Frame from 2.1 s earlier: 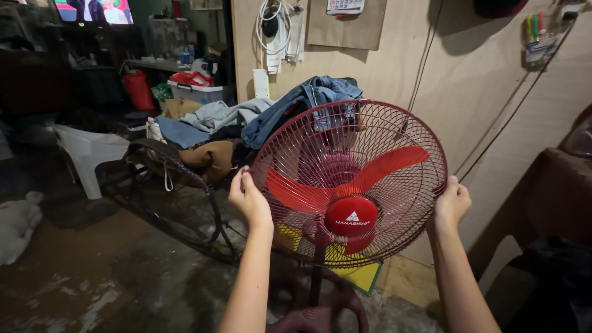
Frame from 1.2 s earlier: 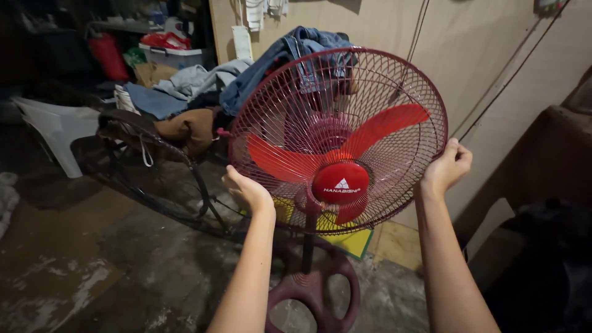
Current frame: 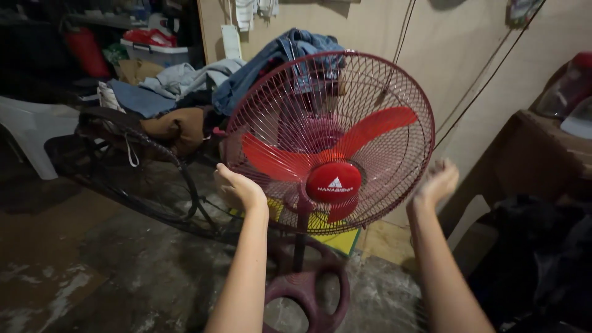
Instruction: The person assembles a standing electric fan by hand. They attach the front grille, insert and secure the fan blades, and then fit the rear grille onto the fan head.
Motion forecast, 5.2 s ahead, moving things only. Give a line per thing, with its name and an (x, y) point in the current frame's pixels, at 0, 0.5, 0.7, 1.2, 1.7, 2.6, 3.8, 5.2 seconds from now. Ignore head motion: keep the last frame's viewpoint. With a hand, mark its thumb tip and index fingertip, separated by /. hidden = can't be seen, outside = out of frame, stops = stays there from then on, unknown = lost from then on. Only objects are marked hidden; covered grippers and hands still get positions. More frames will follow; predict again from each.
maroon wire front grille with red badge: (330, 151) (327, 153) (325, 152) (326, 150) (326, 150) (311, 155) (331, 147) (330, 148)
left hand: (218, 163)/(219, 166) (211, 128)/(226, 134) (207, 125)/(220, 132) (213, 137)/(219, 131) (214, 138)/(221, 128) (200, 171)/(213, 163) (276, 215)/(285, 209) (227, 114)/(237, 126)
right hand: (451, 167)/(443, 163) (366, 224)/(357, 213) (368, 223)/(359, 207) (361, 222)/(358, 207) (368, 221)/(366, 210) (428, 187)/(421, 185) (443, 132)/(434, 132) (442, 126)/(428, 125)

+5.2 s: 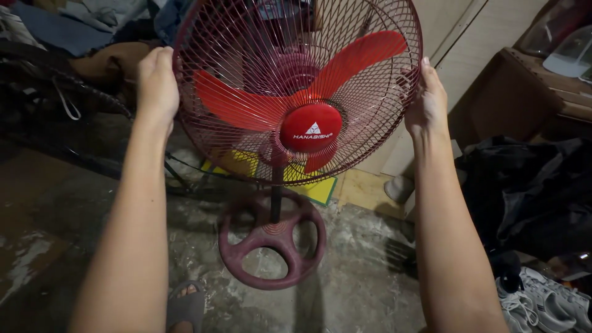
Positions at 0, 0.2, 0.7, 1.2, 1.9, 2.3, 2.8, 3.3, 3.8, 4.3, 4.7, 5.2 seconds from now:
left hand: (165, 46)/(182, 63) (162, 49)/(174, 67) (159, 41)/(168, 51) (168, 135)/(192, 143) (228, 156)/(241, 163) (227, 159)/(241, 167) (225, 158)/(235, 167) (225, 160)/(236, 169) (147, 132)/(170, 128) (254, 72)/outside (258, 77)/outside (211, 53)/(165, 22)
right hand: (428, 60)/(413, 59) (427, 58)/(413, 59) (426, 61)/(410, 66) (425, 62)/(411, 68) (437, 72)/(413, 79) (355, 171)/(335, 182) (360, 160)/(343, 160) (361, 156)/(336, 149) (337, 180)/(306, 178) (331, 178)/(304, 178) (332, 180)/(312, 177) (329, 179)/(305, 178)

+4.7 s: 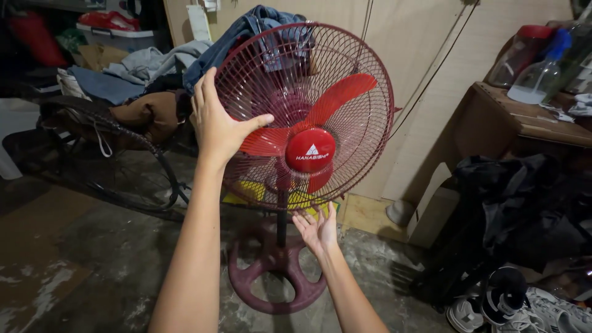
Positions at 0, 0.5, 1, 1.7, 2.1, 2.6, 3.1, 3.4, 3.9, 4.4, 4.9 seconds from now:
maroon wire front grille with red badge: (301, 121) (296, 129) (301, 128) (298, 121) (297, 108) (276, 257) outside (288, 329) (292, 326) (286, 310) (285, 291)
left hand: (271, 119)/(211, 67) (237, 103)/(205, 83) (210, 99)/(196, 118) (219, 80)/(203, 94) (181, 54)/(179, 92) (167, 148)/(167, 178) (203, 306)/(206, 307) (226, 315)/(227, 313) (241, 324)/(238, 320) (231, 307)/(221, 307) (250, 205)/(239, 201)
right hand: (331, 202)/(313, 201) (328, 201)/(307, 202) (326, 200)/(305, 199) (325, 198)/(306, 197) (338, 198)/(307, 192) (321, 290)/(308, 301) (347, 303)/(344, 310) (357, 295)/(353, 300) (353, 298)/(349, 302) (354, 272)/(357, 265) (342, 157)/(348, 154)

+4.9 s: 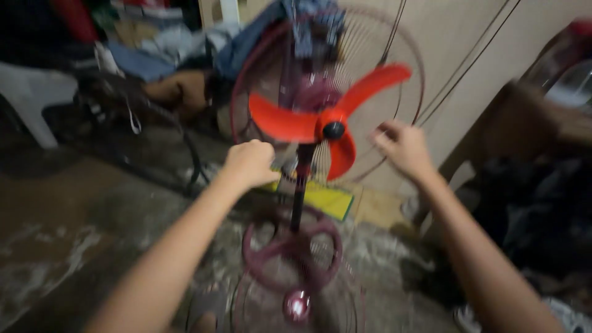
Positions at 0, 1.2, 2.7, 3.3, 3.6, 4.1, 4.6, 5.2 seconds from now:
black blade cap nut: (334, 130) (337, 115) stops
left hand: (272, 176)/(261, 171) (306, 133)/(312, 105) (313, 135)/(320, 97) stops
right hand: (373, 134)/(378, 131) (327, 122)/(345, 125) (334, 116)/(345, 133) (337, 131)/(348, 121) (336, 133)/(344, 112) (337, 126)/(352, 115) (336, 121)/(351, 122) (332, 129)/(349, 114)

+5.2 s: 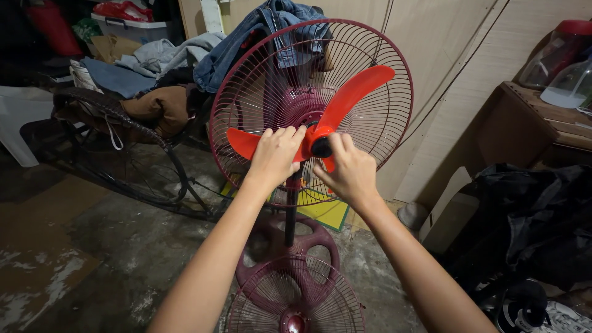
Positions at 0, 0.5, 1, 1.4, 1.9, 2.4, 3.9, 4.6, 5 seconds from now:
right hand: (317, 159)/(333, 143) (317, 156)/(338, 147) (315, 158)/(337, 151) (314, 154)/(338, 161) (317, 154)/(335, 157) (315, 160)/(333, 146) (318, 153)/(341, 157) (336, 142)/(326, 172) (318, 161)/(338, 152)

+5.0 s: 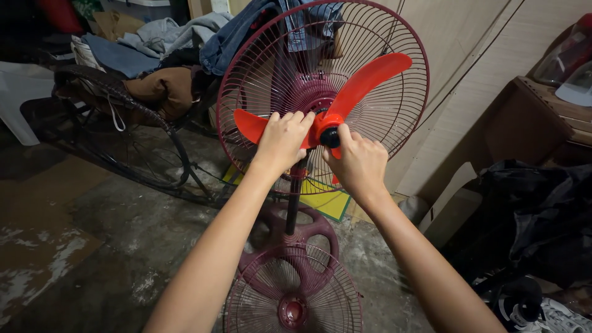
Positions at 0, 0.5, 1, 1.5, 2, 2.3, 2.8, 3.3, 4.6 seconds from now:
red three-blade fan propeller: (328, 130) (328, 130) (328, 130) (328, 130) (328, 130) (326, 133) (335, 134) (324, 287) (297, 310)
black blade cap nut: (331, 138) (332, 136) (330, 137) (334, 138) (340, 150) (378, 149) hidden hidden (329, 299)
left hand: (302, 152)/(310, 110) (303, 151)/(311, 108) (303, 151)/(310, 108) (304, 151)/(311, 110) (302, 151)/(310, 110) (308, 154)/(310, 110) (328, 138)/(312, 125) (304, 221)/(292, 196) outside/(257, 331)
right hand: (323, 147)/(344, 138) (344, 133)/(335, 153) (322, 148)/(344, 133) (345, 132)/(334, 150) (348, 138)/(344, 147) (367, 136)/(366, 135) (348, 144)/(341, 131) (351, 286)/(338, 273) (322, 313)/(320, 298)

